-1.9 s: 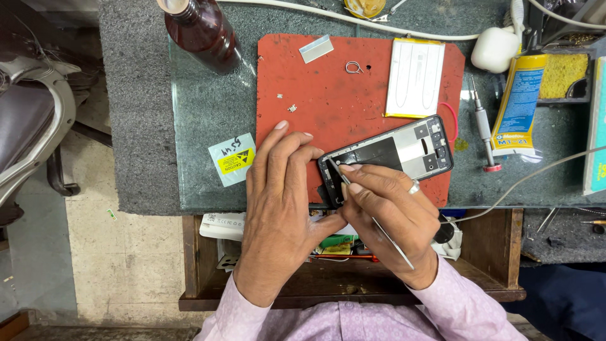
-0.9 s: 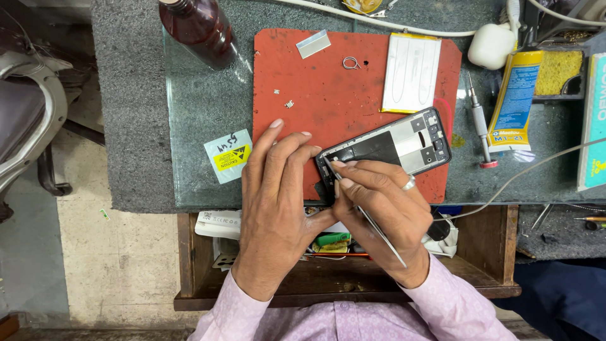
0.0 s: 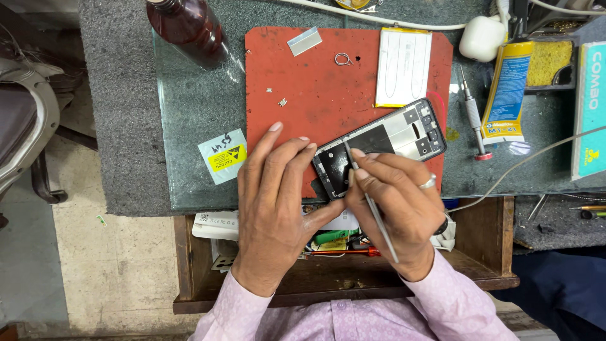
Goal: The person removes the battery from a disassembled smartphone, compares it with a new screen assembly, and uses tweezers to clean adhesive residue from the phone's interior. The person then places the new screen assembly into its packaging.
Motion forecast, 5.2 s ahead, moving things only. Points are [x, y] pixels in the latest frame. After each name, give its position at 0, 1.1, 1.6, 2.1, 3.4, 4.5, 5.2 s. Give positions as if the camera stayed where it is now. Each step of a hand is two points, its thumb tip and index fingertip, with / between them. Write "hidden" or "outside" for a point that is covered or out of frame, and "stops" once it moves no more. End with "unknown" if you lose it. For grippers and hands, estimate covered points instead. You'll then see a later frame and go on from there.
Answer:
metal tweezers: [371, 204] [366, 212] [361, 211] [361, 212] [405, 191] [366, 215] [366, 218]
left hand: [346, 202]/[313, 146] [335, 212]/[314, 151] [333, 211]/[312, 151] [335, 210]/[315, 150] [342, 207]/[312, 149] [342, 212]/[317, 154] [335, 213]/[314, 157]
right hand: [351, 176]/[360, 170] [343, 188]/[351, 179] [336, 187]/[345, 179] [336, 190]/[344, 184] [379, 162]/[389, 160] [354, 185]/[365, 188] [349, 190]/[357, 189]

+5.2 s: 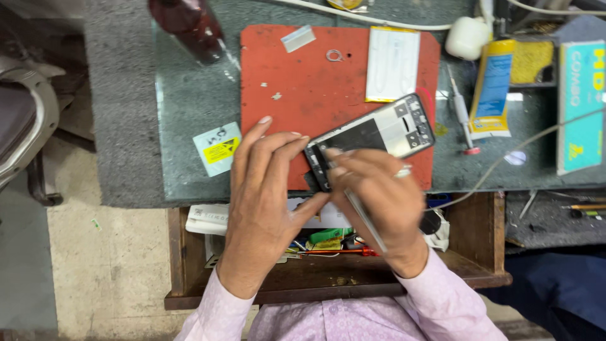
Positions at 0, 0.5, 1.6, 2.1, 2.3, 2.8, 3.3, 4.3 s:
disassembled smartphone frame: [369, 143] [369, 158] [367, 161] [367, 161] [364, 160] [364, 157] [365, 151] [366, 150]
metal tweezers: [354, 200] [401, 116] [332, 111] [328, 113] [387, 113] [404, 185] [367, 186] [351, 194]
right hand: [337, 173]/[345, 170] [366, 143]/[356, 123] [332, 150]/[325, 139] [329, 150]/[324, 137] [364, 141]/[355, 122] [407, 163]/[373, 138] [352, 170]/[350, 143] [326, 172]/[330, 158]

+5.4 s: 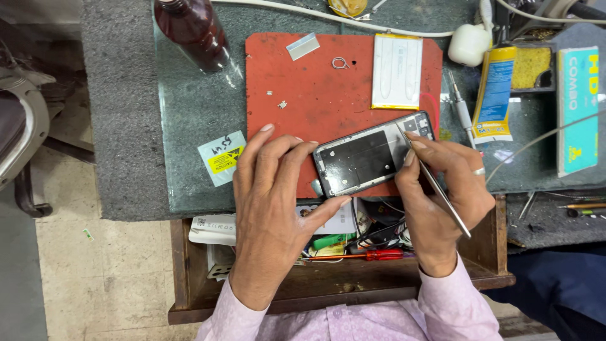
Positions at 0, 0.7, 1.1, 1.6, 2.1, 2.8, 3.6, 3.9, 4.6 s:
disassembled smartphone frame: [375, 155] [376, 158] [377, 160] [379, 168] [390, 162] [351, 171] stops
metal tweezers: [434, 182] [457, 178] [466, 197] [471, 221] [483, 236] [436, 231] [429, 233] [421, 214] [426, 228]
left hand: [346, 204]/[311, 148] [347, 205]/[314, 151] [347, 208]/[312, 154] [354, 221]/[315, 163] [390, 200]/[377, 136] [376, 200]/[362, 136] stops
right hand: [403, 148]/[412, 146] [431, 149]/[446, 140] [446, 162]/[460, 155] [449, 188]/[461, 182] [462, 201]/[480, 197] [413, 200]/[429, 192] [412, 203]/[421, 193] [404, 187]/[415, 182] [410, 198]/[420, 191]

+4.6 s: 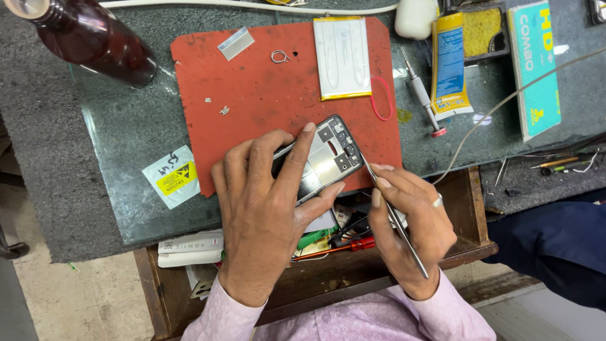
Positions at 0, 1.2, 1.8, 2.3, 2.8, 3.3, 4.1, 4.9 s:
disassembled smartphone frame: [306, 169] [302, 167] [303, 168] [302, 168] [304, 169] [304, 169] [321, 139] [309, 159]
metal tweezers: [394, 215] [381, 187] [390, 176] [375, 184] [395, 217] [435, 252] [483, 256] [455, 249]
left hand: [339, 193]/[310, 130] [337, 192]/[309, 131] [338, 192]/[311, 131] [337, 193]/[312, 130] [339, 193]/[311, 134] [338, 195]/[303, 126] [337, 177]/[341, 151] [340, 243]/[332, 196]
right hand: [374, 186]/[381, 178] [360, 157]/[365, 150] [361, 145]/[365, 142] [351, 150]/[355, 141] [375, 184]/[381, 177] [406, 214]/[414, 208] [458, 219]/[471, 215] [415, 220]/[433, 206]

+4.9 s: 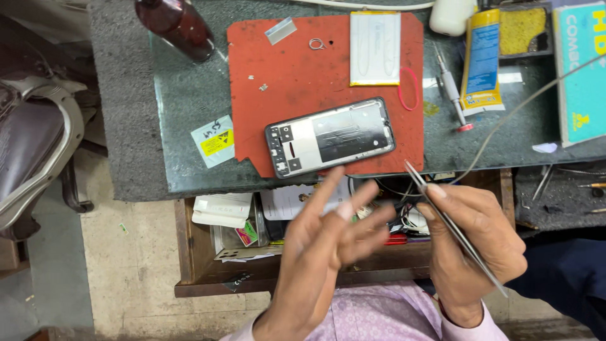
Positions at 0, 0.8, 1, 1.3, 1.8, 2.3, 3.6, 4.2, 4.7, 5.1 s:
metal tweezers: [455, 229] [385, 189] [334, 168] [313, 159] [312, 161] [314, 155] [390, 148] [406, 153] [414, 164] [412, 157]
left hand: [341, 206]/[343, 169] [275, 168]/[247, 125] [298, 182]/[254, 118] [293, 180]/[255, 119] [292, 179]/[256, 118] [294, 173]/[257, 117] [303, 182]/[261, 131] [305, 182]/[263, 135] [337, 176]/[296, 98] [355, 158]/[325, 93]
right hand: [420, 199]/[437, 185] [348, 180]/[346, 159] [304, 155]/[300, 135] [281, 143]/[279, 128] [281, 147]/[277, 131] [285, 139]/[284, 124] [367, 114]/[371, 104] [387, 117]/[394, 114] [392, 129]/[402, 126] [390, 123]/[399, 120]

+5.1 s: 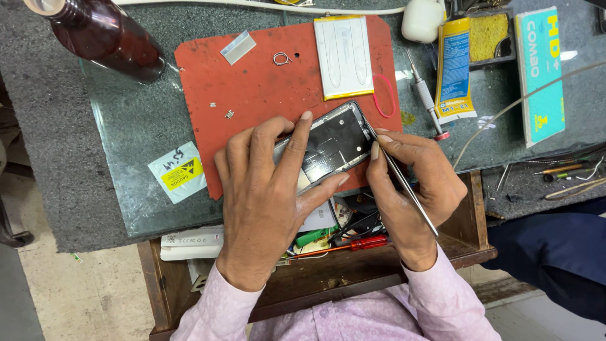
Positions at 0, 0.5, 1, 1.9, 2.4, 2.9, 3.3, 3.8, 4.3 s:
metal tweezers: [402, 180] [399, 179] [395, 181] [398, 179] [388, 169] [392, 179] [392, 178] [387, 165] [401, 159]
right hand: [376, 144]/[386, 142] [373, 143]/[382, 140] [371, 141]/[381, 141] [372, 143]/[383, 141] [363, 135]/[373, 134] [369, 144]/[378, 144] [369, 142]/[378, 139] [361, 132]/[367, 132] [367, 125]/[377, 130]

